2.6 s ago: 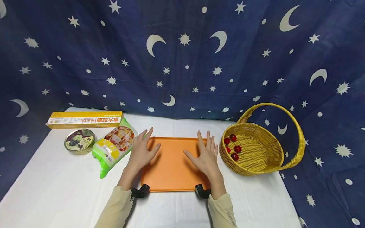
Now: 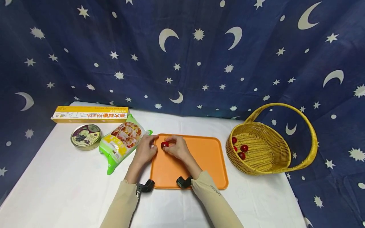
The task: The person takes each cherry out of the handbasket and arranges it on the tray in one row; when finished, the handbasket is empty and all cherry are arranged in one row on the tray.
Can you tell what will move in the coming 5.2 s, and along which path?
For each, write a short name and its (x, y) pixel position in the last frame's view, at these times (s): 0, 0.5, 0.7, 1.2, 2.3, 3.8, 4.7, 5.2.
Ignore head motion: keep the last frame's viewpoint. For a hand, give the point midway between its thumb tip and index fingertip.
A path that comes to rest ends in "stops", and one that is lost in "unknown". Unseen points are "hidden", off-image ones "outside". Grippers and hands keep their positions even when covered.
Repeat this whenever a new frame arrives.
red cherry: (234, 140) (234, 140) (234, 140) (234, 140) (235, 141) (207, 133) (173, 146) (172, 146)
right hand: (165, 146) (166, 145) (175, 139) (238, 128) (235, 140) (207, 132) (174, 144) (178, 142)

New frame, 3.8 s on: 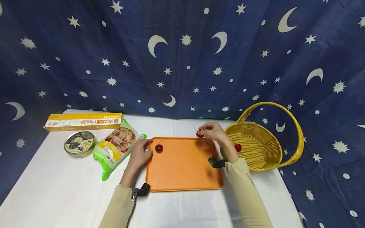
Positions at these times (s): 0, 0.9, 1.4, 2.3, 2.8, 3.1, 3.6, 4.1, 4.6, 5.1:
red cherry: (200, 134) (167, 148) stops
red cherry: (238, 148) (238, 148) (238, 148) (238, 148) (238, 148) (238, 147) (232, 129) (185, 145) (175, 147) (174, 147)
right hand: (200, 133) (168, 147) (172, 144) (240, 135) (240, 146) (241, 144) (231, 130) (186, 145) (175, 148) (173, 149)

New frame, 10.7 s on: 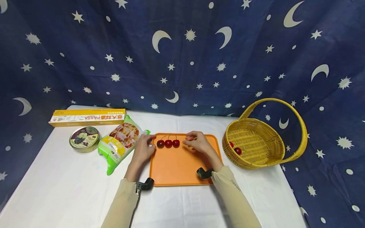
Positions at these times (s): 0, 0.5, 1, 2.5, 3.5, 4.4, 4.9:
bright red cherry: (231, 144) (231, 144) (231, 144) (222, 129) (183, 143) stops
right hand: (186, 140) (234, 129) (233, 144) (223, 130) (184, 143) (187, 142) (189, 142)

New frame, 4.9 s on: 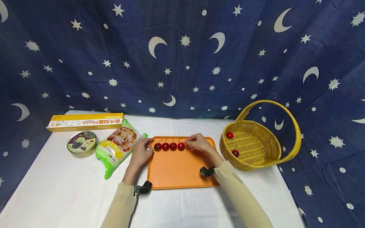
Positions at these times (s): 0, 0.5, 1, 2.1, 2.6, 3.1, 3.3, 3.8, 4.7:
red cherry: (230, 136) (230, 136) (230, 136) (233, 129) (212, 132) (193, 141) (190, 144) stops
right hand: (186, 144) (221, 125) (233, 132) (232, 125) (212, 129) (194, 139) (191, 142) stops

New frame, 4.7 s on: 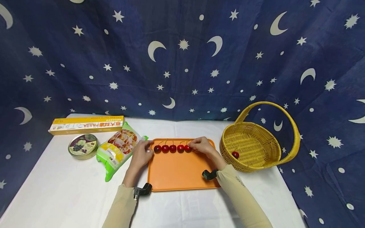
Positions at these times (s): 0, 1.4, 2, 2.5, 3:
left hand: (153, 147) (163, 139) (150, 148) stops
right hand: (190, 146) (203, 131) (230, 127) (237, 154) unknown

